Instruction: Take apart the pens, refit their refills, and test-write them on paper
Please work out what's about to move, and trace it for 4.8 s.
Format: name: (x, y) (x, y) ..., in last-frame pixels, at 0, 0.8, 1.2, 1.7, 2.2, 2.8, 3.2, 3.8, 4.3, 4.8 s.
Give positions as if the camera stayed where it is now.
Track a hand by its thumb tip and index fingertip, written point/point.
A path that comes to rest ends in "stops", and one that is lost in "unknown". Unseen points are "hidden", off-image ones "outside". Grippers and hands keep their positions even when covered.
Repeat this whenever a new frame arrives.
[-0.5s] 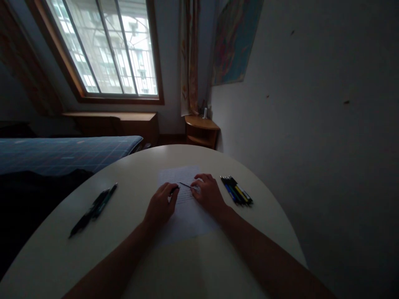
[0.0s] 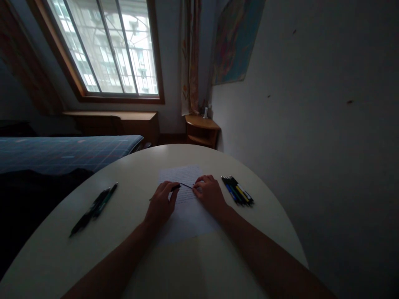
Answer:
black and white pen: (172, 190) (162, 188) (160, 188) (161, 188) (168, 191) stops
thin pen refill: (188, 186) (187, 176) (186, 179) (184, 182) (183, 187) hidden hidden hidden hidden hidden
left hand: (178, 190)/(180, 186) (169, 184)/(173, 178) (168, 184)/(172, 179) (174, 187)/(178, 182) (180, 191)/(183, 187) stops
right hand: (193, 188)/(193, 189) (196, 180)/(191, 179) (196, 182)/(190, 180) (192, 183)/(189, 182) (187, 190)/(185, 186) (187, 189)/(188, 189) (187, 189)/(187, 189) (186, 192)/(185, 189) (188, 190)/(187, 189) (199, 183)/(196, 180)

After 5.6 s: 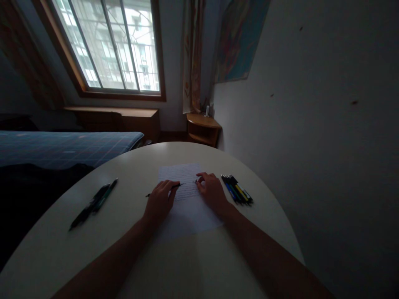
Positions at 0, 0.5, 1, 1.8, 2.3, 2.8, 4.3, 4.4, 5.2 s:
right hand: (198, 182)/(195, 176) (191, 182)/(187, 181) (190, 184)/(186, 183) (189, 185)/(185, 184) (190, 184)/(185, 184) (189, 185)/(185, 185) (187, 188)/(183, 181) (186, 189)/(184, 182) (197, 183)/(195, 181)

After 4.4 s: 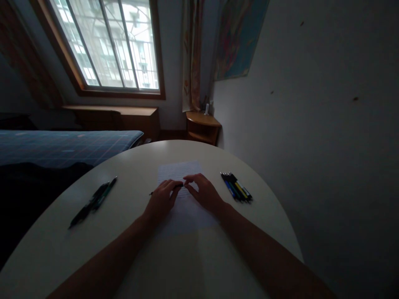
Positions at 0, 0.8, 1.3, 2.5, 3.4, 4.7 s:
right hand: (186, 186)/(183, 180) (197, 181)/(194, 179) (189, 180)/(188, 178) (190, 182)/(187, 179) (188, 184)/(185, 182) (186, 187)/(183, 185)

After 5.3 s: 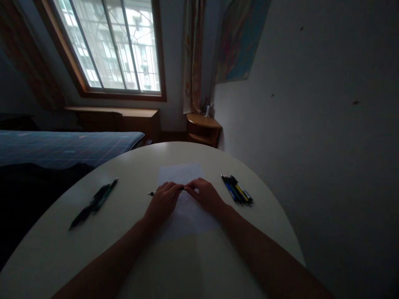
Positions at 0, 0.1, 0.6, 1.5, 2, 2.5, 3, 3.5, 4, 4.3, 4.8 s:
black and white pen: (168, 191) (168, 191) (170, 191) (169, 189) (169, 189) (170, 190) (170, 190) (181, 185) (196, 186) (196, 187) (193, 188)
left hand: (181, 191)/(183, 189) (182, 191)/(184, 189) (183, 191)/(184, 190) (181, 189)/(182, 188) (181, 190)/(183, 188) (182, 191)/(183, 189) (183, 190)/(183, 189) (181, 190)/(184, 178) (188, 202)/(196, 195) (192, 208)/(198, 200) (194, 210)/(198, 204)
right hand: (185, 189)/(186, 189) (185, 188)/(187, 192) (187, 189)/(188, 195) (187, 189)/(186, 187) (187, 189)/(186, 187) (187, 188)/(186, 190) (186, 188)/(186, 190) (194, 179)/(194, 181) (203, 170)/(201, 171) (198, 173)/(199, 170) (193, 180)/(194, 172)

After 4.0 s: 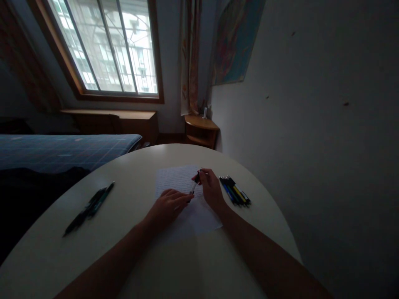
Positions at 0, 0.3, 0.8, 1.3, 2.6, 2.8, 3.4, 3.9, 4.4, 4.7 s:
left hand: (186, 204)/(194, 197) (190, 210)/(196, 202) (191, 212)/(195, 206) (190, 210)/(196, 204) (191, 212)/(194, 204) (191, 212)/(194, 204) (191, 211)/(194, 204) (190, 209)/(193, 204) (182, 198)/(186, 193) (174, 195)/(180, 186)
right hand: (200, 172)/(199, 173) (196, 175)/(197, 172) (191, 182)/(192, 174) (189, 184)/(189, 177) (188, 185)/(191, 178) (188, 185)/(190, 178) (188, 185)/(190, 179) (188, 185)/(190, 179) (195, 178)/(191, 175) (192, 181)/(192, 173)

